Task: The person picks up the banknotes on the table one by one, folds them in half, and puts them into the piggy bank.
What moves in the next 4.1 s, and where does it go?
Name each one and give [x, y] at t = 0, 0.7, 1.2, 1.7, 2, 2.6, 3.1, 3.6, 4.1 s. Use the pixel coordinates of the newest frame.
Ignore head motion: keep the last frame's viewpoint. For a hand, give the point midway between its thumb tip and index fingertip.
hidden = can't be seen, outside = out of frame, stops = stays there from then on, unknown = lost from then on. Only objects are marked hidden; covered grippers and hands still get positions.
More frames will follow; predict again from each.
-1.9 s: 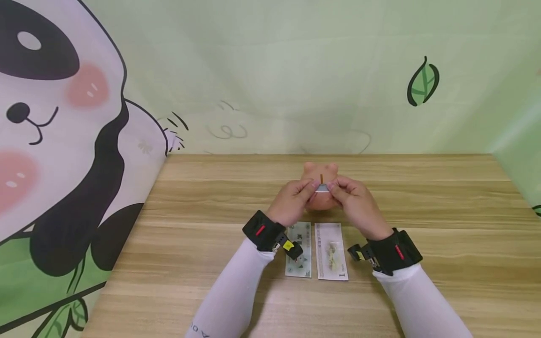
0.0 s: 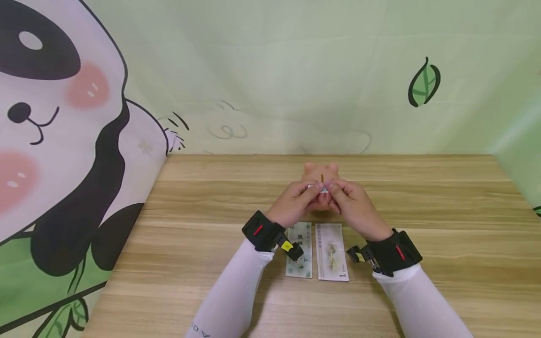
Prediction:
left hand: [317, 191] [310, 190] [311, 188] [310, 187] [304, 181] [311, 177] [309, 181] stops
right hand: [320, 190] [322, 189] [322, 186] [324, 186] [327, 185] [327, 184] [328, 185] [328, 187] [327, 181]

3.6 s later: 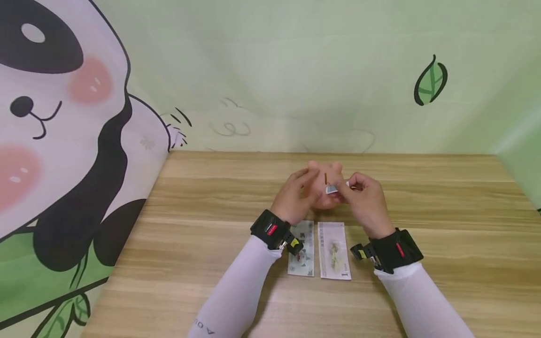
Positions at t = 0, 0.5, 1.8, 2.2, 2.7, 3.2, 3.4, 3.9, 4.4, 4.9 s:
folded blue-gray banknote: [336, 188] [335, 182] [331, 175] [327, 175] [327, 176] hidden hidden hidden hidden hidden
right hand: [332, 185] [331, 180] [318, 171] [317, 174] stops

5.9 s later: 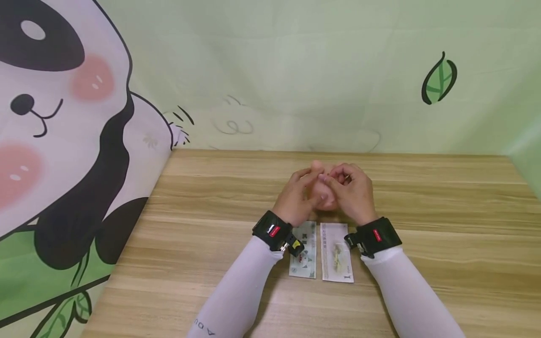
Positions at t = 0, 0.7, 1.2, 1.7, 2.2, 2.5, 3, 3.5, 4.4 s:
left hand: [315, 180] [315, 180] [316, 180] [309, 182] [324, 206] [327, 208] [327, 211] stops
right hand: [319, 176] [317, 178] [318, 178] [322, 178] [330, 192] [335, 201] [332, 205] [334, 209] [335, 211]

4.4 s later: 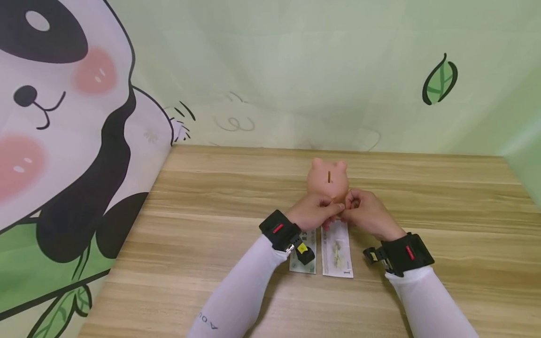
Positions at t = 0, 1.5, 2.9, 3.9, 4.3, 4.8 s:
pale lilac 1-yuan banknote: [336, 248] [340, 239] [342, 209] [334, 189] [334, 188] [333, 195]
left hand: [329, 211] [321, 198] [326, 199] [316, 184] stops
right hand: [335, 209] [339, 201] [357, 180] [335, 185] stops

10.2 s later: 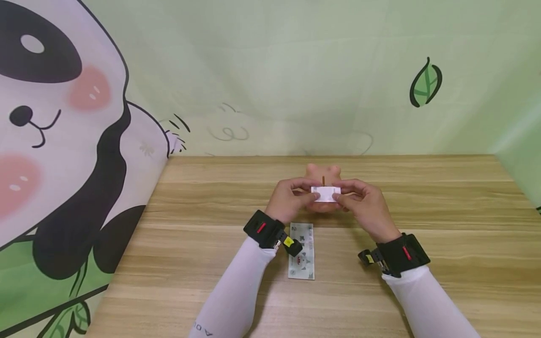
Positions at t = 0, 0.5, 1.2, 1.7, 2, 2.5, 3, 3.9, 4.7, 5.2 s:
left hand: [313, 189] [313, 190] [314, 191] [315, 192] [314, 191] [314, 190] [315, 194] [318, 200] [319, 199] [324, 203]
right hand: [326, 189] [326, 190] [326, 190] [325, 191] [325, 190] [324, 190] [321, 194] [320, 200] stops

